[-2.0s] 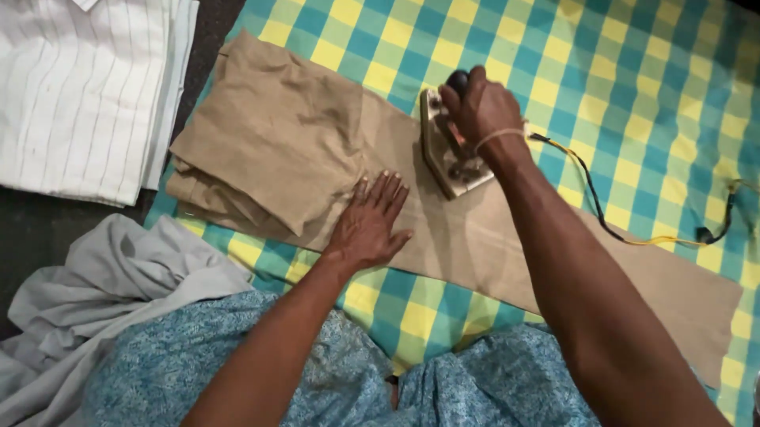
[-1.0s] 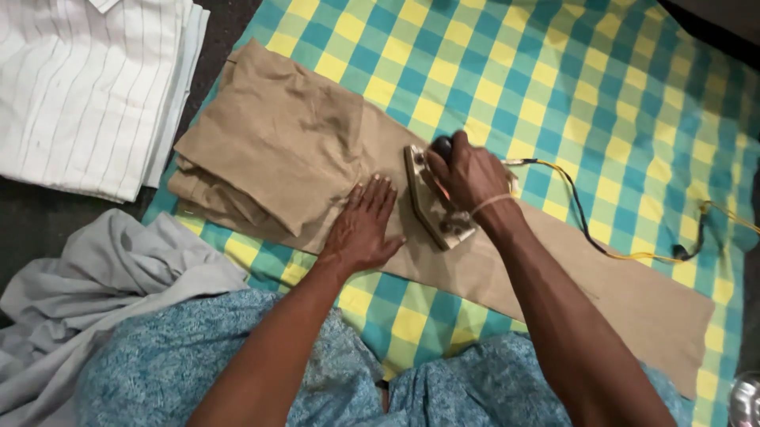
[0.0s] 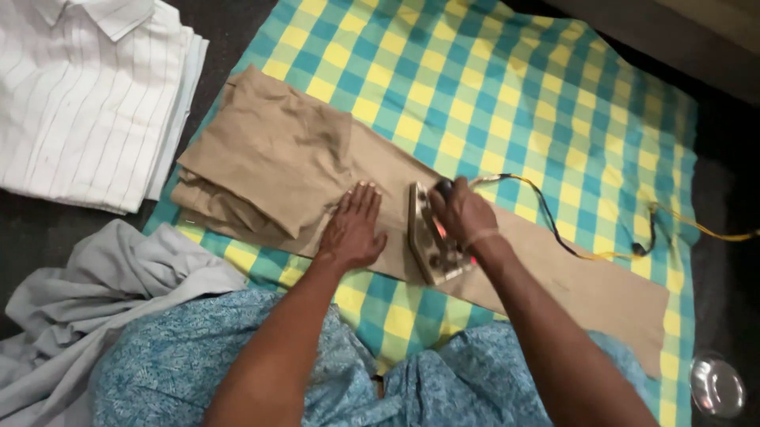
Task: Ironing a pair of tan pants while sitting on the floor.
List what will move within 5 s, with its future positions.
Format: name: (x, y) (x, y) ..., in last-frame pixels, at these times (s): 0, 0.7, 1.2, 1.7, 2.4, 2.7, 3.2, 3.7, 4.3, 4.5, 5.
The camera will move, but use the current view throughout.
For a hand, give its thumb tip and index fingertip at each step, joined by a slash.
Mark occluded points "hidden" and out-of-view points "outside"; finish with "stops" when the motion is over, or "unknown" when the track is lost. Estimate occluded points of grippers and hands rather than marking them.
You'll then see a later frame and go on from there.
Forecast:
metal iron with black handle: (439, 234) (478, 177) (474, 208) (464, 203) (472, 240) (499, 250) (511, 181) (510, 241) (563, 242) (562, 231) (557, 283)
left hand: (384, 233)/(375, 190) (426, 237)/(417, 192) (425, 237)/(416, 192) (426, 236)/(416, 190) (424, 235)/(416, 190) (432, 237)/(423, 192) (464, 253)/(454, 206) (457, 253)/(450, 207) (501, 283)/(492, 233) (499, 284)/(492, 233) (489, 283)/(486, 234)
right hand: (430, 192)/(455, 189) (474, 130)/(496, 132) (470, 167)/(491, 167) (460, 161)/(482, 163) (467, 196)/(493, 194) (501, 208)/(519, 211) (515, 133)/(537, 136) (513, 198)/(537, 199) (578, 199)/(597, 205) (575, 186)/(597, 192) (564, 251)/(586, 256)

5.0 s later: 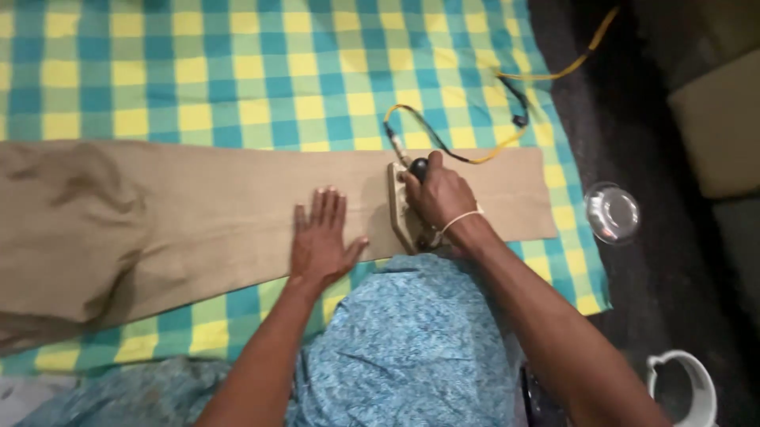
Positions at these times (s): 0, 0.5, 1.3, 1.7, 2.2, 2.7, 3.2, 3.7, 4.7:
metal iron with black handle: (418, 208) (473, 174) (522, 182) (532, 158) (543, 208) (510, 222) (456, 197) (508, 224) (402, 229)
left hand: (366, 239)/(341, 194) (364, 237)/(341, 194) (358, 237)/(337, 197) (359, 237)/(338, 197) (354, 237)/(333, 196) (356, 236)/(333, 196) (356, 235)/(334, 195) (353, 237)/(332, 197) (248, 250)/(214, 216)
right hand: (407, 176)/(433, 168) (470, 129)/(493, 129) (527, 138)/(552, 136) (541, 115)/(569, 113) (538, 181)/(558, 171) (504, 220)/(512, 207) (441, 193)/(452, 177) (500, 221)/(514, 207) (402, 238)/(405, 219)

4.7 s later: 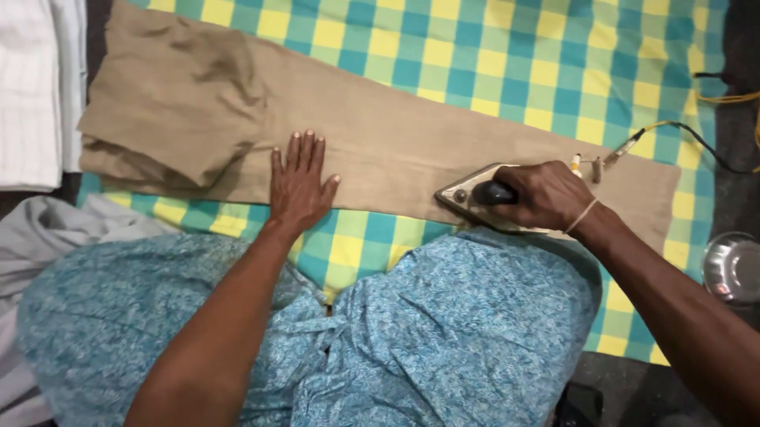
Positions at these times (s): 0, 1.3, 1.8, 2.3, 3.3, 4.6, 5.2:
metal iron with black handle: (496, 198) (382, 193) (351, 196) (292, 201) (404, 204) (312, 83) (324, 105)
tan pants: (354, 145) (371, 132) (358, 131) (349, 120) (361, 135) (336, 154) (336, 154)
left hand: (338, 177)/(319, 137) (141, 162)/(138, 166) (142, 176)/(149, 178) (127, 177)/(113, 156) (126, 168)/(123, 160) (319, 170)/(294, 125) (256, 91)/(255, 49)
right hand: (493, 207)/(502, 189) (371, 200)/(388, 179) (343, 202)/(358, 182) (276, 207)/(293, 186) (397, 209)/(409, 192) (269, 50)/(305, 36) (296, 93)/(315, 76)

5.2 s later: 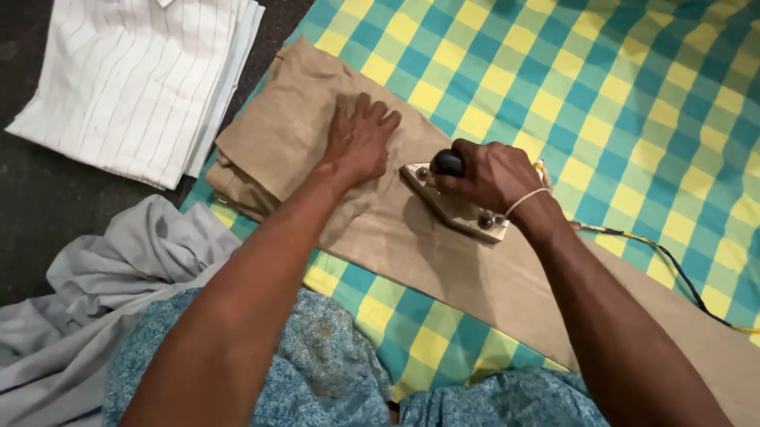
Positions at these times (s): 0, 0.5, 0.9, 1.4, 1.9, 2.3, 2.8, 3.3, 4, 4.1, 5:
metal iron with black handle: (460, 198) (431, 145) (416, 110) (410, 100) (394, 82) (385, 75) (438, 162) (472, 181) (457, 127) (461, 141) (516, 172)
tan pants: (451, 243) (460, 228) (459, 225) (465, 221) (454, 221) (452, 216) (457, 237) (448, 209) stops
left hand: (382, 150)/(398, 111) (378, 147)/(372, 137) (310, 59)/(302, 48) (297, 39)/(289, 28) (326, 68)/(328, 52) (328, 84)/(318, 44) (332, 96)/(321, 61) (422, 218)/(417, 177) (419, 222)/(411, 176) stops
right hand: (437, 179)/(458, 164) (401, 113)/(428, 102) (387, 76)/(416, 65) (378, 67)/(404, 54) (360, 47)/(388, 30) (349, 32)/(372, 13) (418, 128)/(446, 116) (453, 144)/(484, 138) (438, 87)/(461, 80) (443, 101)/(467, 99) (509, 130)/(537, 126)

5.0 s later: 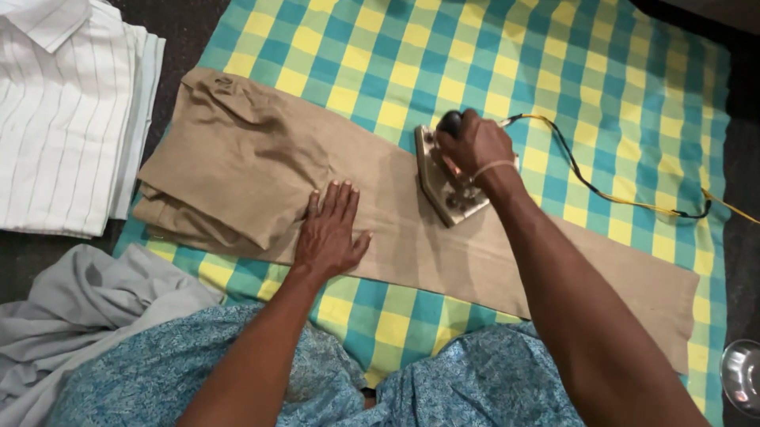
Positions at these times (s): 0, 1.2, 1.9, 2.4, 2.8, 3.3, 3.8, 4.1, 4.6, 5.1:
metal iron with black handle: (451, 174) (424, 172) (465, 250) (514, 220) (508, 187) (547, 278) (583, 239) (579, 281) (673, 302) (668, 300)
left hand: (369, 233)/(353, 188) (368, 232)/(354, 188) (368, 234)/(356, 190) (456, 257)/(449, 212) (456, 257)/(449, 211) (449, 254)/(443, 210) (450, 257)/(446, 212) (439, 255)/(435, 210) (436, 249)/(431, 205) (433, 251)/(431, 207)
right hand: (437, 136)/(462, 129) (405, 144)/(424, 128) (449, 214)/(477, 205) (503, 183)/(530, 177) (496, 145)/(523, 140) (536, 243)/(557, 242) (578, 196)/(607, 200) (571, 243)/(601, 245) (673, 268)/(699, 272) (657, 285)/(674, 274)

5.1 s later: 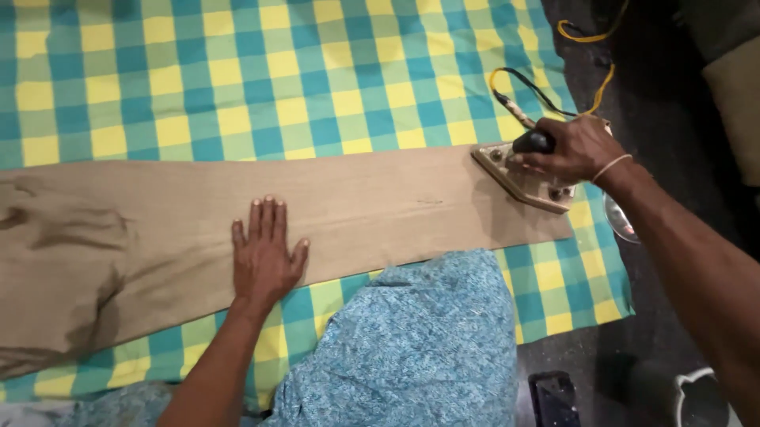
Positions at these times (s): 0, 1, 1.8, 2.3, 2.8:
metal iron with black handle: (528, 172) (417, 76) stops
tan pants: (228, 235) (228, 235) (228, 235) (273, 224) (247, 257)
left hand: (304, 240)/(279, 201) (307, 241)/(280, 202) (220, 247)/(199, 217) outside (99, 235)/(85, 225)
right hand: (520, 161)/(538, 140) (349, 124)/(343, 83) (471, 214)/(476, 189) (350, 242)/(355, 225) (322, 215)/(315, 216)

